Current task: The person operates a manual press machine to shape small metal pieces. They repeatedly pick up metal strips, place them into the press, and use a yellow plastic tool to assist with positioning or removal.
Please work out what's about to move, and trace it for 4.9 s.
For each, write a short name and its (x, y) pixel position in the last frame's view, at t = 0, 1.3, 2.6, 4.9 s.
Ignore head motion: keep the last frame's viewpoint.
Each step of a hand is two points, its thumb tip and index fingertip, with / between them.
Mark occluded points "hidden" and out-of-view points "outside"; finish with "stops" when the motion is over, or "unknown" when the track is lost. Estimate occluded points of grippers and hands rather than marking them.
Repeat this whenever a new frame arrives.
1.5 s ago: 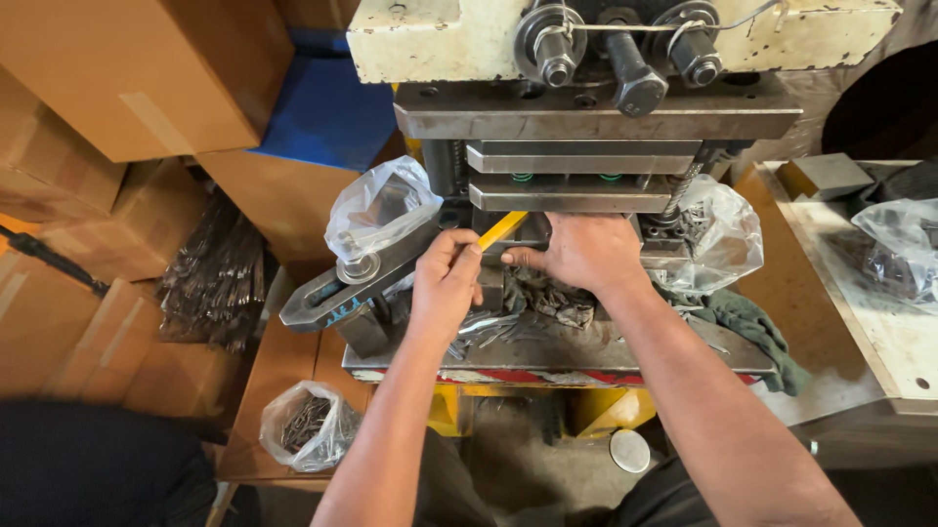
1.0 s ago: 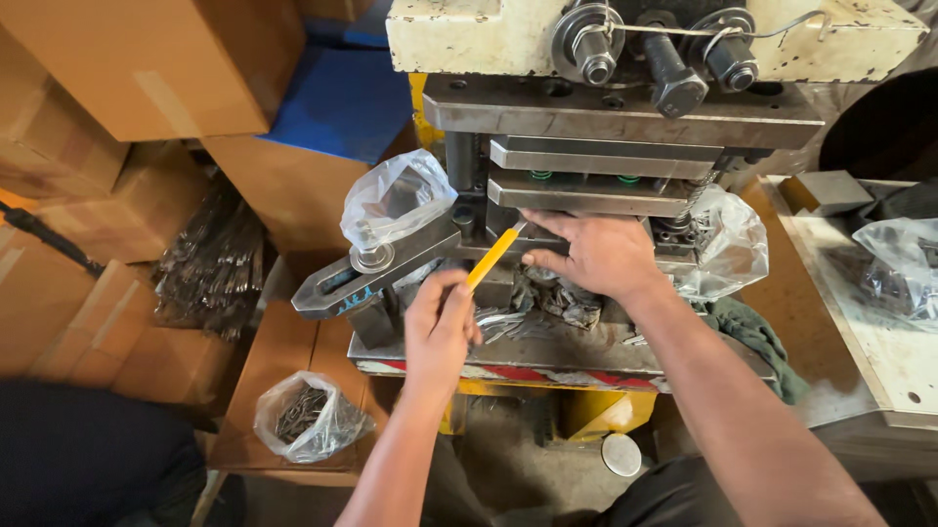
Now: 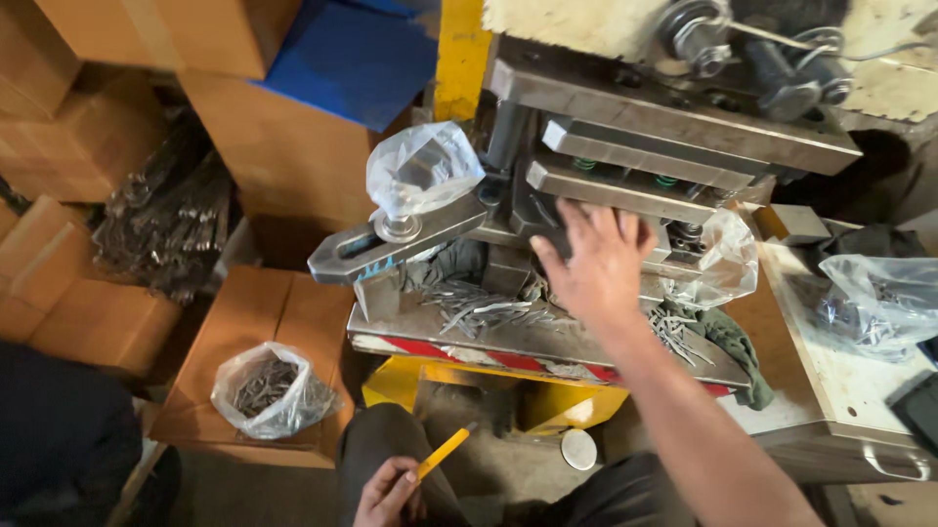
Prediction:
left hand: (413, 476)/(417, 471) (407, 473)/(415, 469) (417, 471)/(424, 464) (580, 498)/(583, 498)
right hand: (535, 246)/(556, 206) (538, 253)/(549, 210) (553, 321)/(558, 315) (597, 363)/(596, 354)

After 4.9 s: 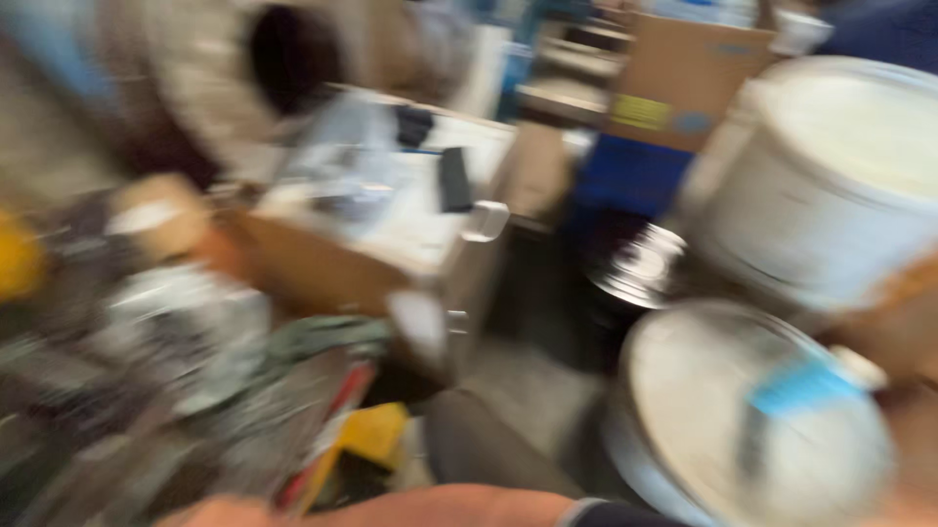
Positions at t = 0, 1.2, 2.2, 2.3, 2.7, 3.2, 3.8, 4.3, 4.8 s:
left hand: (411, 490)/(413, 484) outside outside outside outside outside outside outside outside

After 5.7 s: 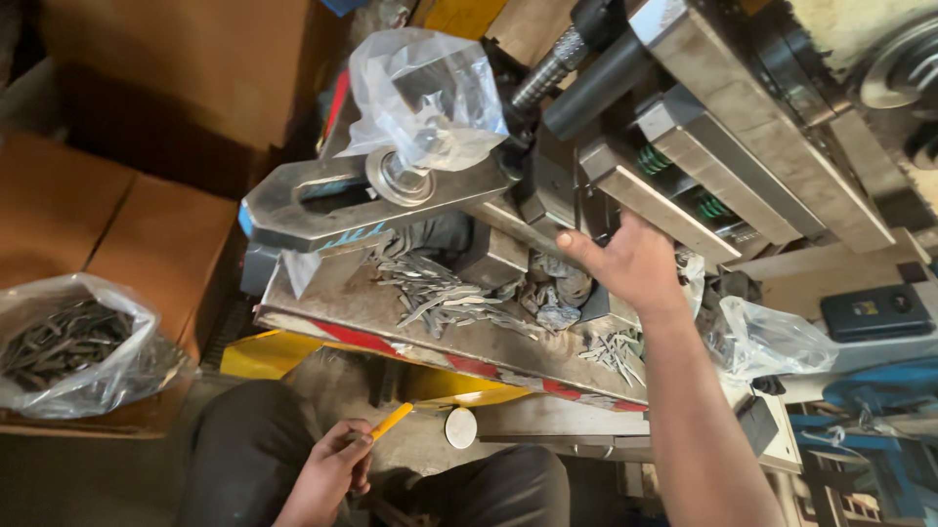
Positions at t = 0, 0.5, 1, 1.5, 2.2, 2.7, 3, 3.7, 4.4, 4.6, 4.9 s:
yellow plastic tool: (388, 423) (396, 415) (380, 418) (375, 431) (379, 443) (419, 370) (562, 247) (570, 211) (599, 217) (591, 215) (577, 218)
left hand: (368, 437)/(372, 436) (372, 431)/(376, 429) (354, 435)/(358, 422) (354, 451)/(358, 433) (349, 458)/(360, 440) (368, 432)/(381, 408) (523, 264)/(527, 248) (547, 213)/(546, 202) (573, 214)/(578, 211) (565, 208)/(568, 206) (546, 221)/(547, 213)
right hand: (559, 240)/(607, 175) (553, 237)/(611, 166) (588, 354)/(584, 342) (584, 364)/(579, 357) (595, 376)/(589, 374) (606, 387)/(598, 381) (606, 383)/(601, 380) (592, 383)/(592, 380) stops

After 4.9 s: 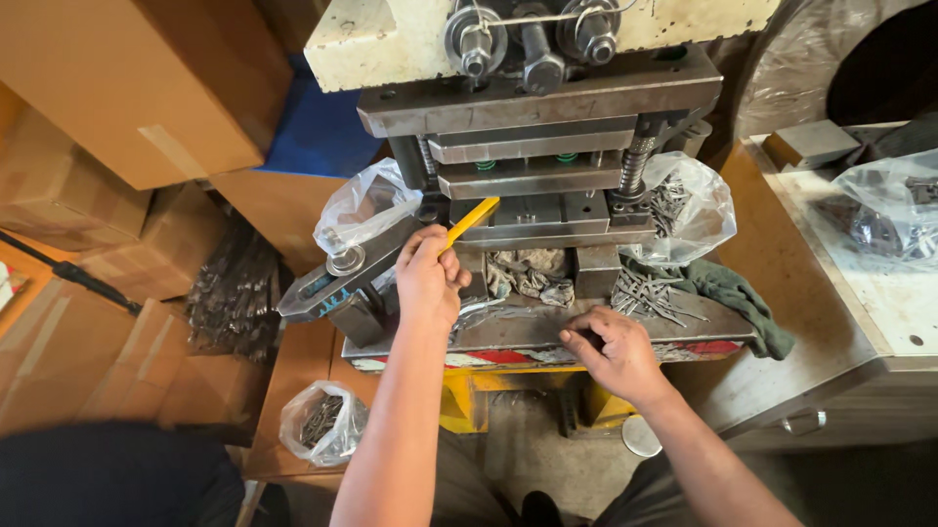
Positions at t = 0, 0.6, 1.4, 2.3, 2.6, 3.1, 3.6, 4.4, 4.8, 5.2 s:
yellow plastic tool: (469, 221) (445, 248) (484, 450) (484, 442) (481, 439) (485, 443) (482, 443) (475, 442) (471, 443) (477, 449)
left hand: (441, 236)/(441, 231) (418, 281)/(417, 275) (455, 467)/(455, 463) (456, 459)/(457, 455) (452, 460)/(453, 456) (455, 462)/(458, 456) (455, 459)/(457, 454) (447, 462)/(450, 455) stops
right hand: (565, 336)/(572, 331) (563, 338)/(566, 330) (441, 239)/(467, 178) (326, 206)/(319, 190) (392, 264)/(386, 245) (449, 241)/(477, 195) (456, 253)/(458, 199) (451, 244)/(473, 174) (449, 240)/(480, 170) (453, 250)/(487, 180)

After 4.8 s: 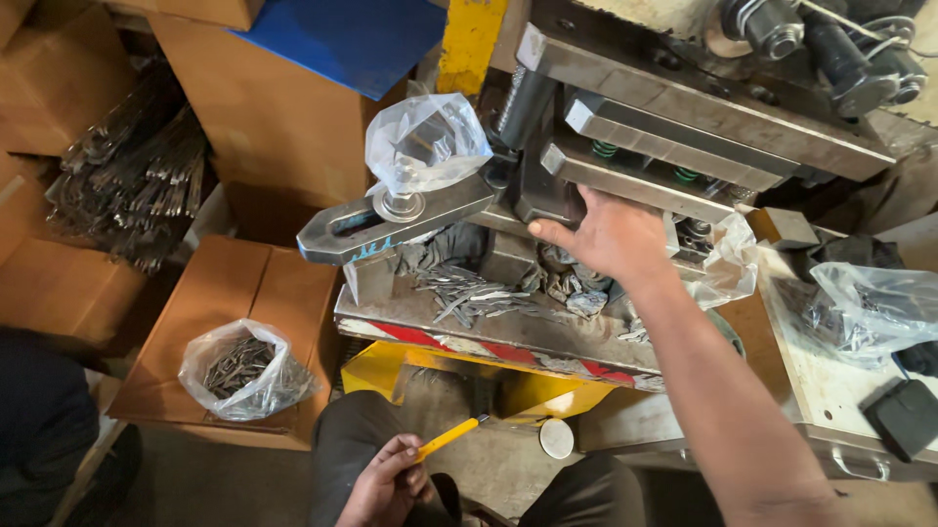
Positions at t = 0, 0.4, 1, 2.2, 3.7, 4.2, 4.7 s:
small metal strip: hidden hidden (559, 325) (568, 296) hidden hidden hidden
right hand: (533, 230)/(577, 166) (532, 242)/(581, 179) (576, 332)/(575, 321) (572, 308)/(576, 307) (534, 215)/(566, 165) stops

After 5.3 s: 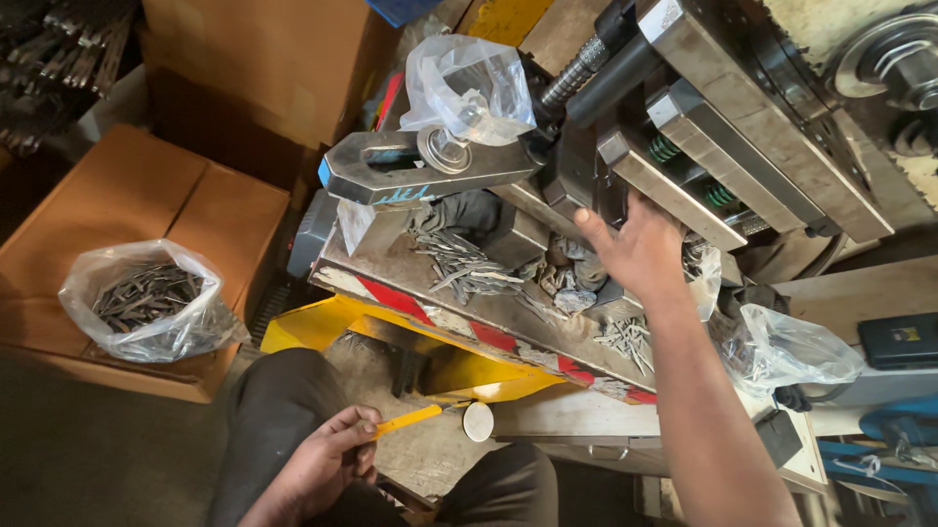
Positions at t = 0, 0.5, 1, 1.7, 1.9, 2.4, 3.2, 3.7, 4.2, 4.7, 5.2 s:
yellow plastic tool: (406, 420) (408, 418) (409, 418) (409, 425) (410, 427) (456, 360) (651, 233) (630, 216) (645, 224) (491, 383) (379, 425)
left hand: (370, 427)/(374, 427) (372, 425)/(377, 424) (371, 427)/(376, 426) (378, 436)/(382, 432) (375, 439)/(380, 436) (406, 387)/(415, 376) (634, 234)/(636, 228) (613, 212)/(615, 208) (635, 221)/(637, 218) (450, 393)/(451, 392) (351, 425)/(360, 415)
right hand: (579, 219)/(628, 190) (570, 222)/(621, 163) (566, 228)/(617, 163) (575, 228)/(620, 169) (568, 229)/(611, 170) (589, 341)/(591, 329) (603, 337)/(597, 331) (608, 341)/(603, 335) (602, 340)/(599, 334) (654, 352)/(680, 323) (635, 263)/(679, 229)

